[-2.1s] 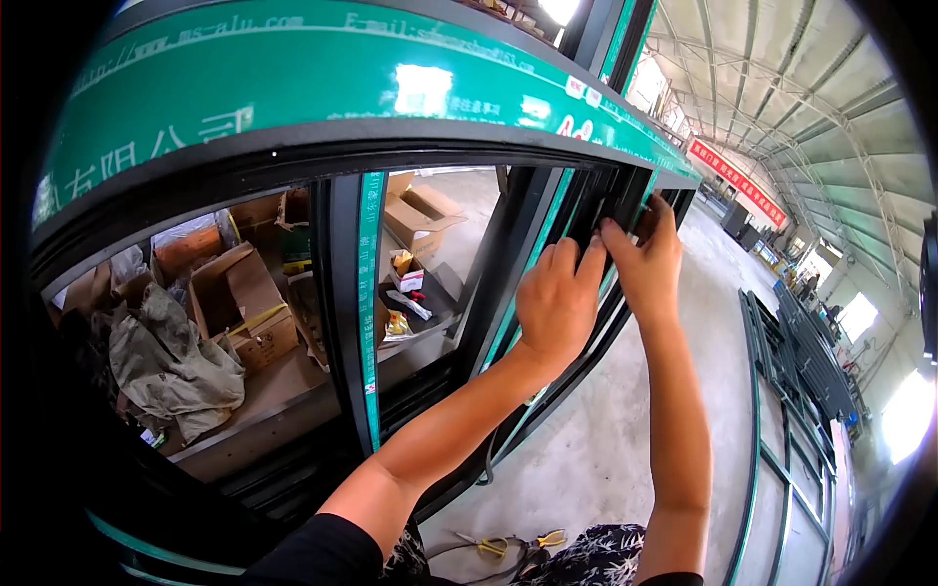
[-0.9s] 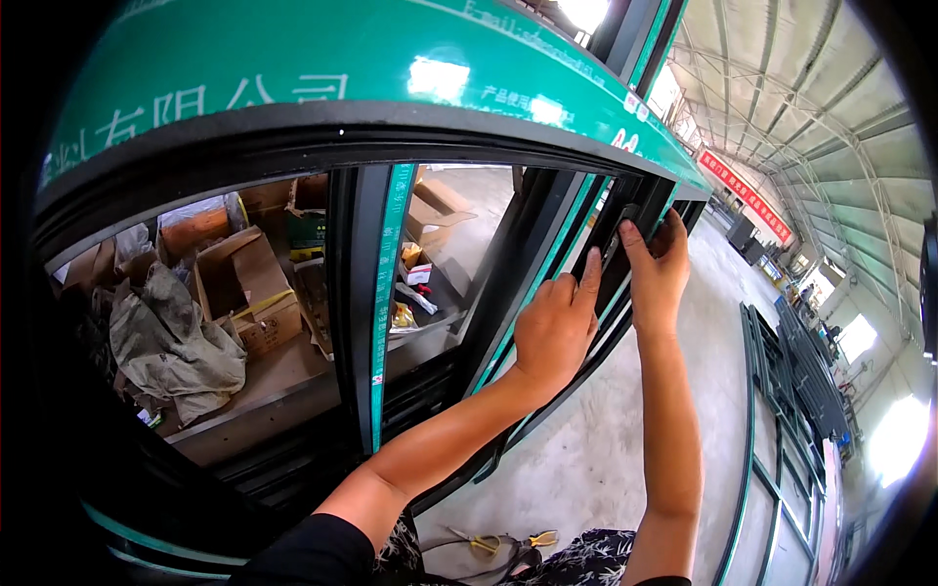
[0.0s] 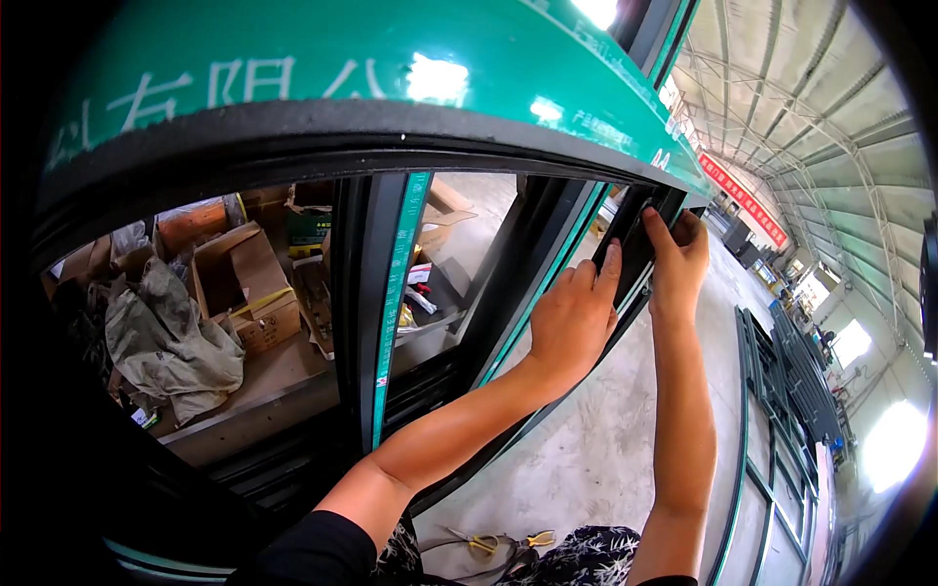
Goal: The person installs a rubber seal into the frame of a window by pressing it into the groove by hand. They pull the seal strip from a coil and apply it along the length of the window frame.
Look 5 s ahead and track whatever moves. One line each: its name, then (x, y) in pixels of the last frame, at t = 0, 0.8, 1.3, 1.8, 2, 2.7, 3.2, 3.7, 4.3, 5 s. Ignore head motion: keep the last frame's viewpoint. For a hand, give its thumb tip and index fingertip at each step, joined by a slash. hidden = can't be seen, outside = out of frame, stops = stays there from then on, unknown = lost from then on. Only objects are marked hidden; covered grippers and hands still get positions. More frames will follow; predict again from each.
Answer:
black rubber seal strip: (630, 242) (628, 243) (641, 235) (627, 236) (627, 232) (608, 267) (600, 272) (593, 290) stops
left hand: (601, 300)/(616, 244) (611, 285)/(619, 227) (627, 269)/(634, 217) (621, 273)/(624, 217) (622, 275)/(625, 217) (589, 310)/(592, 267) (590, 309)/(589, 265) (571, 340)/(575, 294) stops
right hand: (652, 209)/(667, 208) (638, 221)/(665, 210) (649, 206)/(664, 214) (633, 222)/(668, 214) (634, 219)/(672, 213) (626, 238)/(663, 214) (613, 263)/(661, 232) (609, 274)/(657, 242) (611, 271)/(641, 253) (621, 267)/(646, 246)

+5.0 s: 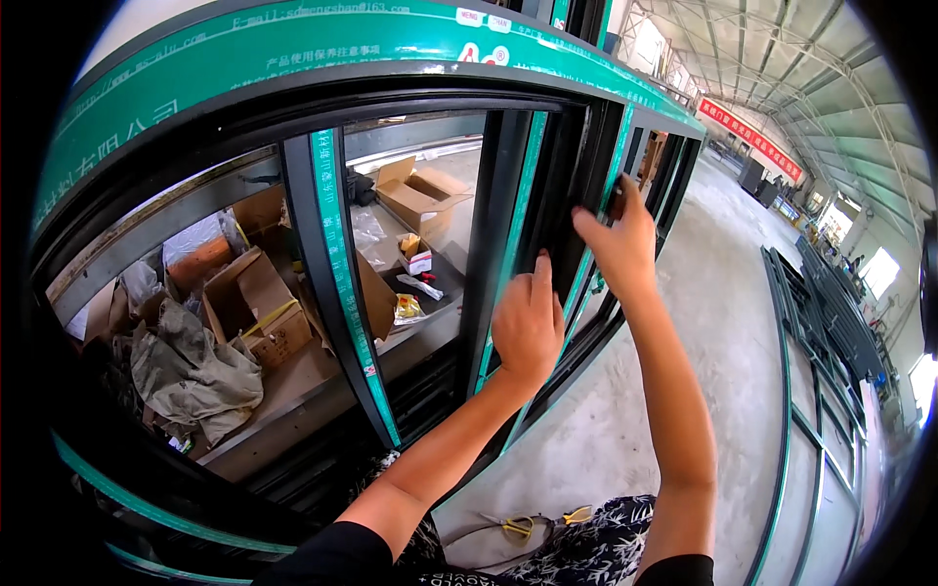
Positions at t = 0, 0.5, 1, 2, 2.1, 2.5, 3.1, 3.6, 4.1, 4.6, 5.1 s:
black rubber seal strip: (561, 242) (556, 262) (546, 268) (550, 275) (550, 277) (541, 272) (536, 249) (534, 242) (537, 245) (522, 248) (539, 256)
left hand: (552, 296)/(543, 254) (546, 298)/(535, 272) (540, 292)/(532, 269) (548, 298)/(540, 264) (550, 306)/(539, 274) (533, 259)/(525, 242) (548, 224)/(546, 215) (540, 215)/(538, 209) (538, 223)/(538, 217) (530, 223)/(515, 213) (547, 236)/(546, 221)
right hand: (580, 209)/(611, 181) (568, 229)/(603, 196) (564, 232)/(596, 219) (558, 260)/(598, 225) (560, 261)/(600, 226) (552, 257)/(593, 217) (546, 242)/(576, 224) (545, 249)/(587, 218) (547, 247)/(575, 232) (535, 244)/(581, 220) (546, 258)/(589, 220)

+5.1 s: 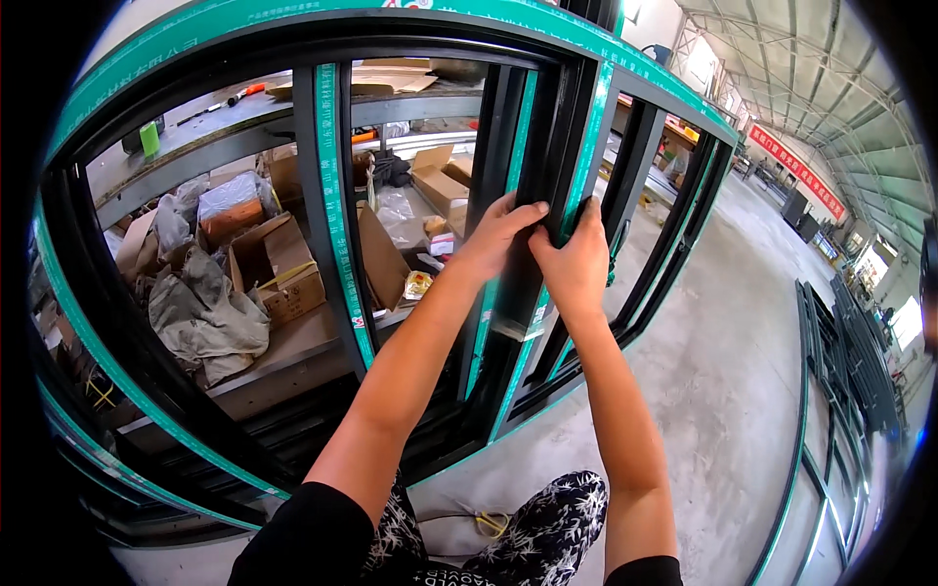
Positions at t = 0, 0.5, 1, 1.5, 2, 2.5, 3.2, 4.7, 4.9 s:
black rubber seal strip: (535, 227) (537, 235) (527, 231) (525, 219) (516, 250) (517, 256) (510, 267) (503, 380) (487, 414)
left hand: (543, 206)/(547, 195) (541, 215)/(546, 206) (532, 208)/(536, 203) (539, 173)/(537, 178) (520, 226)/(529, 228) (520, 232)/(528, 230) (520, 241)/(523, 234) (508, 396)/(497, 387) (491, 419)/(483, 413)
right hand: (540, 229)/(590, 197) (543, 237)/(591, 212) (536, 232)/(578, 217) (530, 234)/(579, 216) (525, 255)/(568, 236) (525, 257)/(558, 256) (519, 265)/(556, 257) (532, 366)/(533, 375) (521, 388)/(518, 393)

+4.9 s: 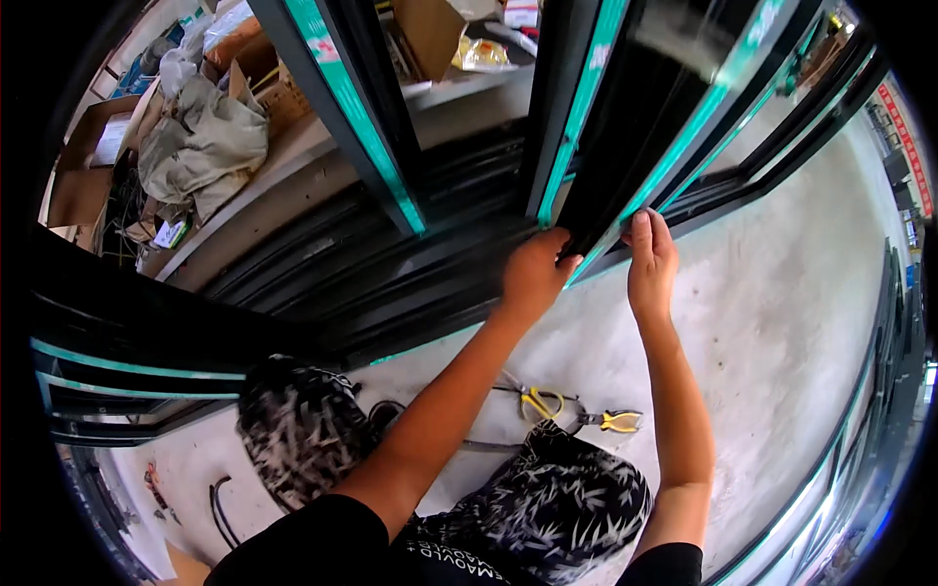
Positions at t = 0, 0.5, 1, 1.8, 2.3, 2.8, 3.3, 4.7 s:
black rubber seal strip: (570, 246) (531, 260) (543, 258) (485, 226) (482, 235) (487, 244) (493, 247) (523, 235)
left hand: (575, 256)/(565, 244) (527, 278)/(517, 266) (538, 276)/(530, 267) (544, 267)/(540, 257) (557, 268)/(552, 256) (563, 263)/(553, 256) (563, 262)/(555, 257) (564, 257)/(559, 249)
right hand: (639, 216)/(629, 223) (552, 321)/(548, 318) (545, 368)/(543, 367) (542, 349)/(539, 349) (555, 286)/(597, 259) (553, 270)/(592, 254) (554, 271)/(588, 256) (560, 262)/(595, 249)

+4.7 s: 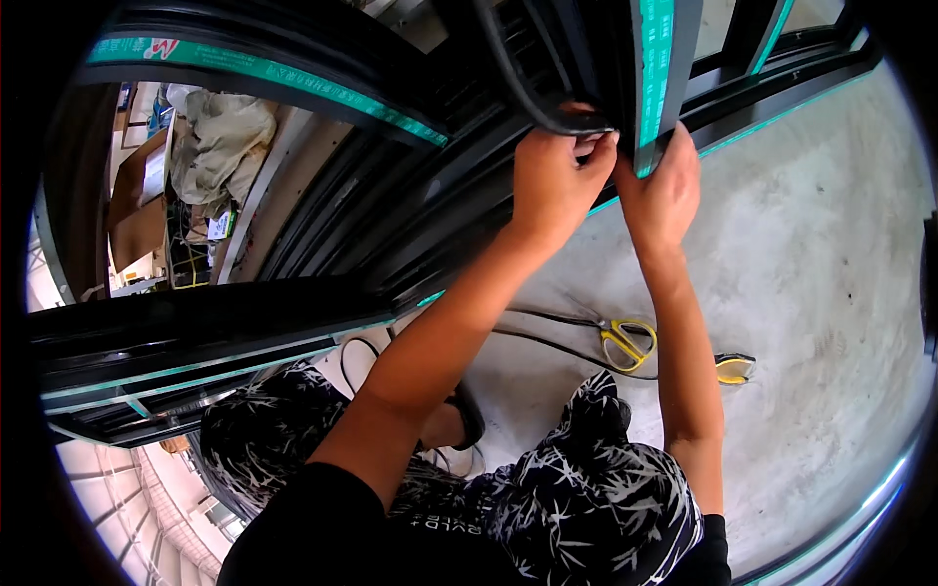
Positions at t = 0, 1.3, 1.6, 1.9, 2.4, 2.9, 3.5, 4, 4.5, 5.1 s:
black rubber seal strip: (542, 114) (617, 84) (612, 72) (558, 65) (541, 26) (571, 7) (573, 15) (578, 24) (574, 28) (594, 66)
left hand: (614, 135)/(603, 124) (613, 112)/(603, 103) (615, 110)/(608, 104) (612, 116)/(594, 101) (571, 63)/(561, 39) (601, 51)/(579, 41) (607, 52)/(581, 40) (617, 63)/(581, 49) (614, 62)/(578, 47) (602, 100)/(595, 95)
right hand: (618, 145)/(665, 120) (621, 136)/(645, 97) (623, 132)/(651, 97) (613, 140)/(650, 100) (615, 141)/(655, 98) (613, 116)/(677, 74) (613, 103)/(684, 65) (622, 111)/(682, 72) (622, 122)/(679, 78) (624, 134)/(682, 91)

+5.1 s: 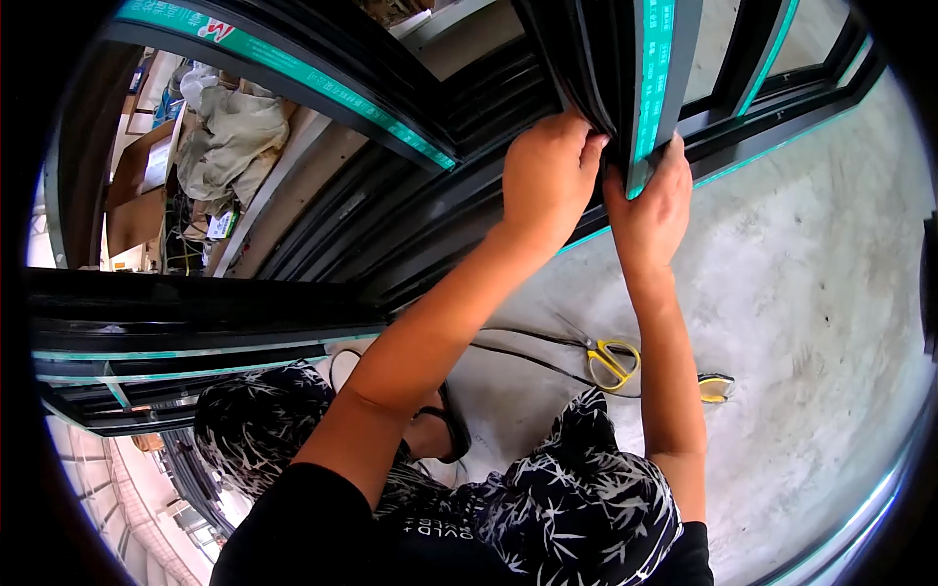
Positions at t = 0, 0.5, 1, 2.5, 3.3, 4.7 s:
black rubber seal strip: (595, 105) (609, 96) (604, 84) (609, 83) (606, 97) (611, 156)
left hand: (599, 135)/(594, 131) (601, 131)/(594, 125) (604, 133)/(595, 133) (595, 103)/(593, 86) (602, 120)/(600, 110) (605, 166)/(605, 167)
right hand: (617, 167)/(670, 130) (623, 166)/(670, 132) (352, 575)/(274, 525) (618, 95)/(703, 61) (622, 101)/(698, 55) (617, 159)/(688, 114)

